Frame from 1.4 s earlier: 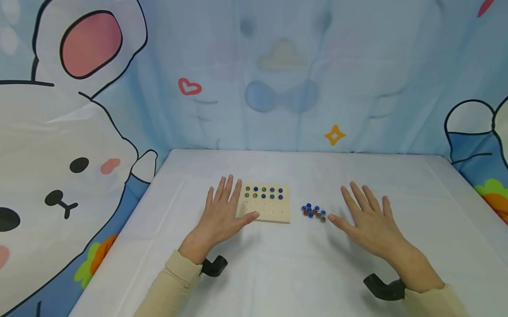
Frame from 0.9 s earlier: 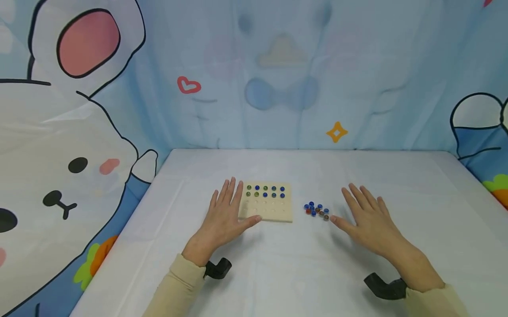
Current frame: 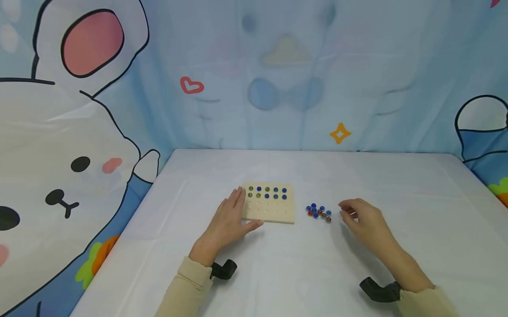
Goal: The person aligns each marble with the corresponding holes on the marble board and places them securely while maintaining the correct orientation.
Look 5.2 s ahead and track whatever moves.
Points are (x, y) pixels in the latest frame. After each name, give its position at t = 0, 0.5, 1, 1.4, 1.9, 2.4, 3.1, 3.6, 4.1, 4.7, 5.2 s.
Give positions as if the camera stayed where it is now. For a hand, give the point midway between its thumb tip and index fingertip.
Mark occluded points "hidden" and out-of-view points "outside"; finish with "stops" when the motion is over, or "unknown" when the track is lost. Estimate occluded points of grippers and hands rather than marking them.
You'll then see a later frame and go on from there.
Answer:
dark brown marble: (329, 219) (328, 219) (327, 219) (327, 219) (313, 212) (289, 206) (262, 201) (251, 202) stops
right hand: (351, 208) (341, 216) (338, 217) (339, 216) (324, 208) (302, 202) (275, 196) (265, 199) (262, 199) (264, 198) (278, 196)

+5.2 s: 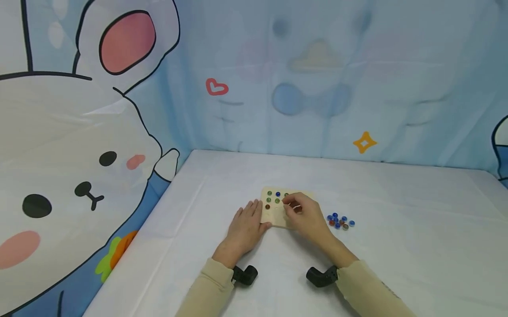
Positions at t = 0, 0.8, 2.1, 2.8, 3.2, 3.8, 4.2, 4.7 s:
light blue marble: (352, 224) hidden (351, 224) (351, 223) (351, 222) (347, 214) (341, 211) (328, 207)
right hand: (297, 203) (354, 202) (363, 220) (364, 219) (363, 217) (357, 211) (353, 207) (340, 205)

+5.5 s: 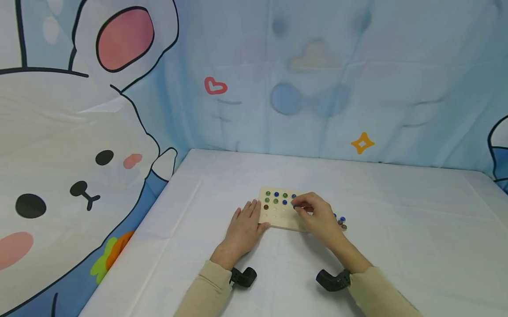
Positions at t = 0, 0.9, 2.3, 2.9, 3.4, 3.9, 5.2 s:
light blue marble: (294, 207) (277, 208) stops
right hand: (307, 205) (290, 205) (292, 206) (305, 203) (319, 202) (335, 202) (357, 213)

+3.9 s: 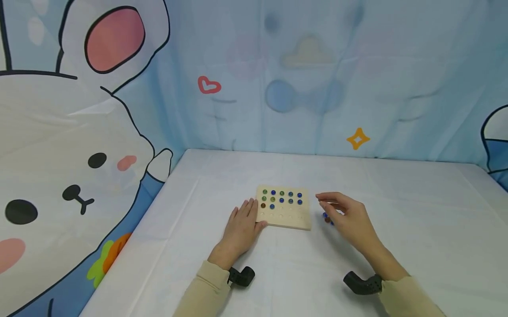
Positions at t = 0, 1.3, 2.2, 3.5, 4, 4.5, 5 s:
amber marble: (341, 224) (341, 224) (340, 224) (340, 221) (340, 220) (339, 215) (329, 210)
right hand: (331, 199) (353, 210) (352, 217) (352, 218) (353, 216) (350, 211) (341, 207)

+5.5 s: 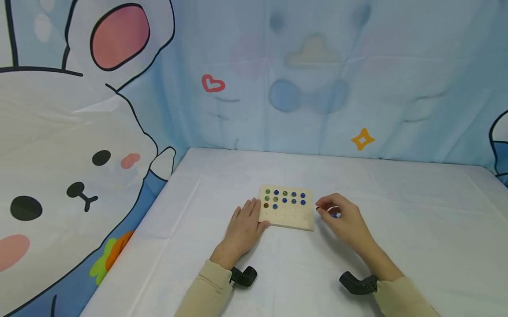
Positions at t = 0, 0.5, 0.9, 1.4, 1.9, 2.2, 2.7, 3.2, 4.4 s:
amber marble: (317, 208) (304, 206) (296, 206) (288, 206) (285, 208) stops
right hand: (330, 205) (317, 204) (309, 204) (301, 204) (297, 204) (296, 204) (297, 204) (303, 204) (332, 203)

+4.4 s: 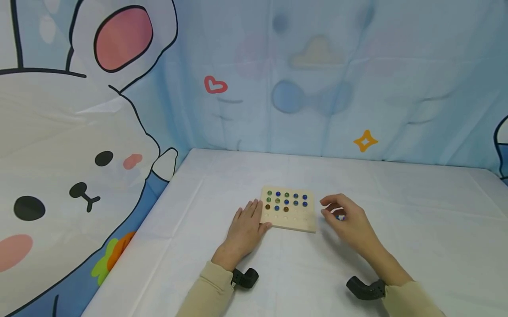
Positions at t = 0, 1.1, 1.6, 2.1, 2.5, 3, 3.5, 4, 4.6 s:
dark blue marble: (345, 218) (345, 218) (345, 218) (345, 218) (345, 217) (345, 217) (346, 215) (337, 206) (313, 204)
right hand: (334, 205) (356, 208) (359, 210) (357, 212) (357, 213) (357, 213) (358, 212) (349, 202) (326, 201)

